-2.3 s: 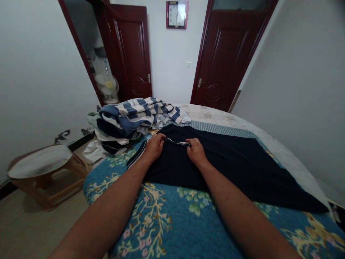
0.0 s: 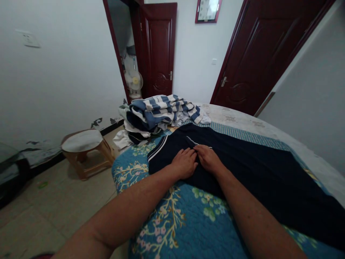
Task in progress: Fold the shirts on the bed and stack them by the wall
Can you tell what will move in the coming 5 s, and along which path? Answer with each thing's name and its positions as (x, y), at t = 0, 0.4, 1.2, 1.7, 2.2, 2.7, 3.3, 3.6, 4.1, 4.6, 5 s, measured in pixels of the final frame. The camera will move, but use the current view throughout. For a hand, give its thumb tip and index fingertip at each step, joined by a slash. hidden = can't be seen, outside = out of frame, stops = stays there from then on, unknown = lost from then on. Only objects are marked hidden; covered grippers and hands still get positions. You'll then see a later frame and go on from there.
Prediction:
left hand: (199, 164)/(198, 154) (191, 154)/(187, 146) (191, 123)/(186, 123) (197, 130)/(201, 129) (206, 156)/(202, 157) (199, 156)/(204, 157) (196, 150)/(203, 138) (195, 151)/(204, 144) (204, 156)/(205, 153) (200, 146)/(201, 148) (203, 153)/(202, 154)
right hand: (197, 153)/(191, 149) (197, 153)/(194, 147) (207, 143)/(204, 142) (215, 140)/(211, 137) (211, 139)/(211, 138) (215, 140)/(212, 142) (208, 146)/(205, 145) (202, 149)/(200, 149) (209, 141)/(210, 143) (209, 143)/(207, 146) (205, 146)/(203, 145)

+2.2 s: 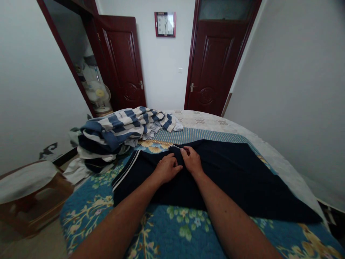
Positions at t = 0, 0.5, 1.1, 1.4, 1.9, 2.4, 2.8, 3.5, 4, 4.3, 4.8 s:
left hand: (180, 167)/(176, 169) (173, 170)/(178, 169) (169, 164)/(175, 150) (168, 165)/(176, 155) (178, 169)/(178, 165) (172, 159)/(174, 160) (176, 165)/(176, 166) (169, 152)/(171, 157) (171, 154)/(174, 158) (172, 155)/(175, 159) (164, 145)/(165, 151)
right hand: (182, 149)/(183, 147) (187, 149)/(185, 151) (181, 157)/(178, 156) (175, 162)/(173, 162) (181, 151)/(183, 152) (181, 153)/(180, 156) (178, 157)/(177, 156) (177, 157)/(175, 154) (178, 154)/(179, 157) (178, 155)/(180, 159) (186, 151)/(187, 157)

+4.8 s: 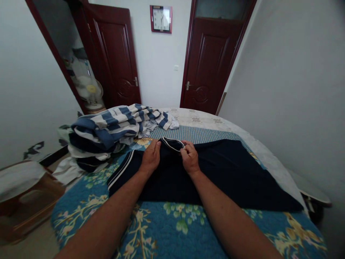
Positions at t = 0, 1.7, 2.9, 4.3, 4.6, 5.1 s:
navy shirt with white trim: (205, 170) (202, 170) (201, 169) (195, 170) (195, 170) (193, 168)
left hand: (160, 143)/(161, 149) (157, 139)/(152, 140) (145, 137)/(147, 136) (181, 167)/(182, 156) stops
right hand: (182, 149)/(183, 155) (168, 163)/(165, 160) (168, 163)/(165, 161) (192, 143)/(195, 139) (193, 139)/(197, 134) (210, 156)/(211, 149)

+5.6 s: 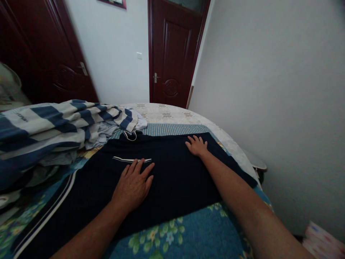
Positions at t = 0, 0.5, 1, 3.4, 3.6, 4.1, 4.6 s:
navy shirt with white trim: (167, 173) (166, 174) (167, 174) (167, 176) (169, 175) (170, 174) (179, 186)
left hand: (151, 177)/(153, 165) (151, 176)/(153, 164) (151, 176)/(153, 164) (132, 126)/(129, 133) (136, 132)/(130, 134) (129, 123)/(125, 128) (121, 174)/(121, 179)
right hand: (186, 142)/(188, 137) (192, 134)/(195, 128) (200, 153)/(202, 146) (206, 135)/(205, 133) (206, 134)/(206, 132) (219, 135)/(219, 133) (232, 153)/(231, 152)

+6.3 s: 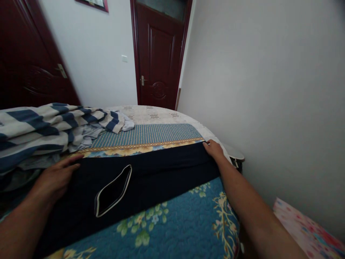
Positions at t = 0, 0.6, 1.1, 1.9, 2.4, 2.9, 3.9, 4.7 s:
navy shirt with white trim: (151, 178) (151, 179) (159, 177) (162, 174) (161, 173) (156, 177) stops
right hand: (204, 143)/(207, 144) (207, 141)/(207, 144) (208, 145)/(208, 144) (131, 173)/(129, 167) (145, 189)/(142, 188) (141, 184)/(145, 188) (134, 201)/(131, 190) (136, 182)/(134, 183)

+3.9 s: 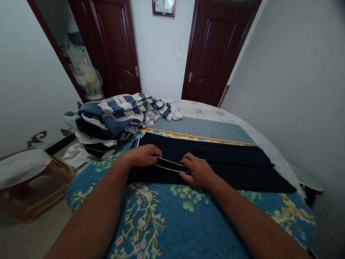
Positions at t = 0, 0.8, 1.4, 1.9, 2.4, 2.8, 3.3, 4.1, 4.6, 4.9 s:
navy shirt with white trim: (199, 161) (200, 162) (202, 163) (202, 164) (203, 163) (203, 163) (201, 163) (202, 163) (189, 161) (188, 160)
left hand: (153, 162)/(158, 166) (159, 153)/(163, 155) (159, 149)/(162, 141) (159, 143)/(162, 140) (159, 144)/(160, 142) (157, 145)/(160, 142) (158, 145)/(161, 143) (164, 144)/(167, 137) (165, 147)/(162, 135) (165, 148)/(158, 137)
right hand: (182, 172)/(180, 164) (185, 159)/(182, 160) (186, 157)/(184, 155) (186, 156)/(185, 151) (187, 156)/(187, 153) (188, 156)/(187, 153) (189, 156)/(188, 153) (190, 151)/(188, 144) (199, 148)/(202, 142) (215, 148)/(219, 142)

